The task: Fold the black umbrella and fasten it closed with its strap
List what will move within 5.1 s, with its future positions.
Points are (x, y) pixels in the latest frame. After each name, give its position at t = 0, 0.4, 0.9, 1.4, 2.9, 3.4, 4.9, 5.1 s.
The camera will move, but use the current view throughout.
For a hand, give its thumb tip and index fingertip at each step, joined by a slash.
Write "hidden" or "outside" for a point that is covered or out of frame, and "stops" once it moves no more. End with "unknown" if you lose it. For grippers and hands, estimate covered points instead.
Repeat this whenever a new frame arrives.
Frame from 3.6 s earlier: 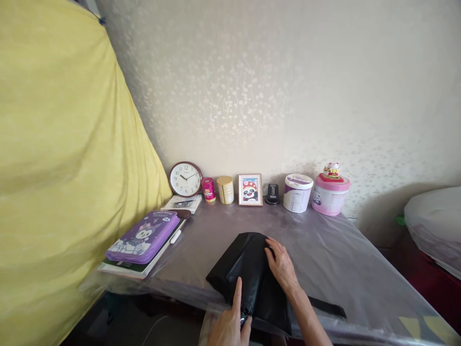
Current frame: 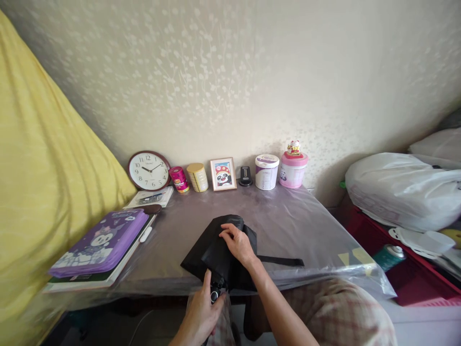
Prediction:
left hand: (222, 290)/(209, 266) (219, 287)/(203, 263) (220, 287)/(213, 262) (221, 287)/(212, 261) (217, 280)/(204, 260) (219, 282)/(206, 259) (214, 279)/(203, 259) (213, 279)/(203, 260)
right hand: (224, 233)/(220, 228) (218, 243)/(215, 242) (220, 252)/(214, 250) (252, 220)/(247, 217) (238, 255)/(233, 254) (260, 238)/(256, 236) (256, 245)/(255, 242) (254, 239)/(250, 244)

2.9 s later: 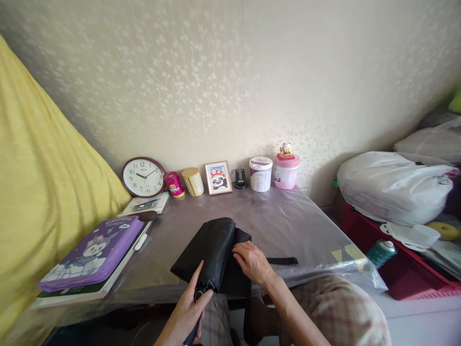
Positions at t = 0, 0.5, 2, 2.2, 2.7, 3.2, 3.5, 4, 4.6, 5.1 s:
left hand: (213, 284)/(200, 265) (215, 286)/(202, 264) (210, 283)/(199, 264) (208, 284)/(199, 265) (208, 282)/(199, 263) (213, 281)/(201, 263) (215, 286)/(201, 268) (218, 297)/(204, 271) (215, 295)/(197, 266) (213, 294)/(206, 267)
right hand: (234, 258)/(229, 258) (256, 240)/(252, 238) (252, 247)/(251, 244) (249, 241)/(246, 246) (246, 241)/(247, 249) (246, 230)/(246, 239) (232, 225)/(231, 229) (217, 230)/(219, 225) (214, 237)/(216, 233) (213, 253)/(208, 252)

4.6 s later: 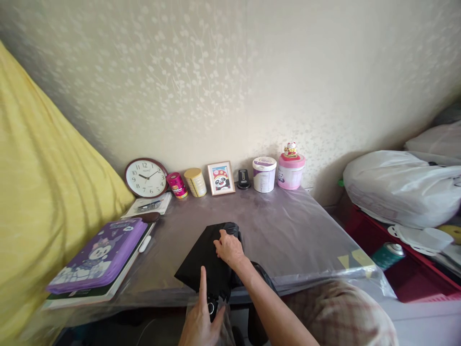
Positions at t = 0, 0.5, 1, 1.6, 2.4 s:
left hand: (219, 301)/(201, 270) (217, 299)/(210, 271) (216, 295)/(201, 269) (211, 291)/(197, 268) (218, 294)/(201, 271)
right hand: (218, 241)/(220, 236) (216, 258)/(211, 256) (250, 233)/(246, 232) (247, 237)/(245, 243) (248, 248)/(242, 242)

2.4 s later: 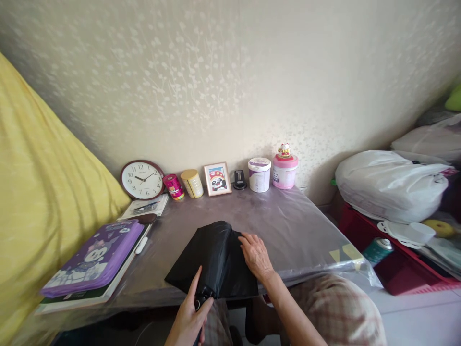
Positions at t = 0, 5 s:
right hand: (244, 246)/(238, 240) (221, 231)/(217, 227)

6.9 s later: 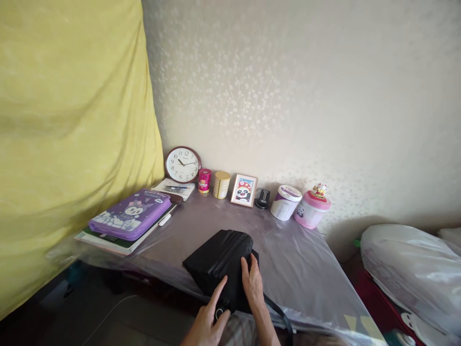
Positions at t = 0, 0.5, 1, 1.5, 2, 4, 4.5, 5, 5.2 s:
black folding umbrella: (230, 270) (232, 263) (238, 264) (242, 265) (241, 268) (246, 274) (249, 277) stops
right hand: (243, 261)/(246, 255) (243, 250)/(250, 248) (250, 252)/(251, 249) (258, 252)/(254, 249) (255, 252)/(256, 247) (253, 257)/(257, 250) (257, 252)/(267, 247) unknown

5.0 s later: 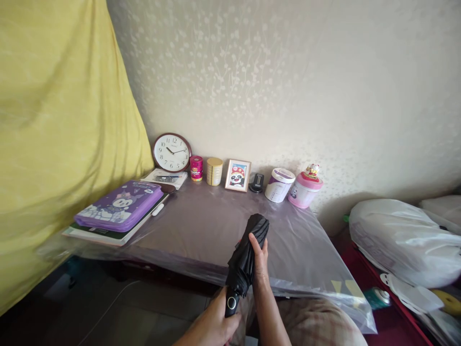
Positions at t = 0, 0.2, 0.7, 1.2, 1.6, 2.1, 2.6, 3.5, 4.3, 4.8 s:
black folding umbrella: (244, 258) (243, 259) (242, 264) (240, 260) (238, 255) (238, 255) (239, 260) (243, 275) (229, 269) (220, 260)
left hand: (242, 313)/(240, 300) (235, 311)/(231, 291) (237, 310)/(234, 296) unknown

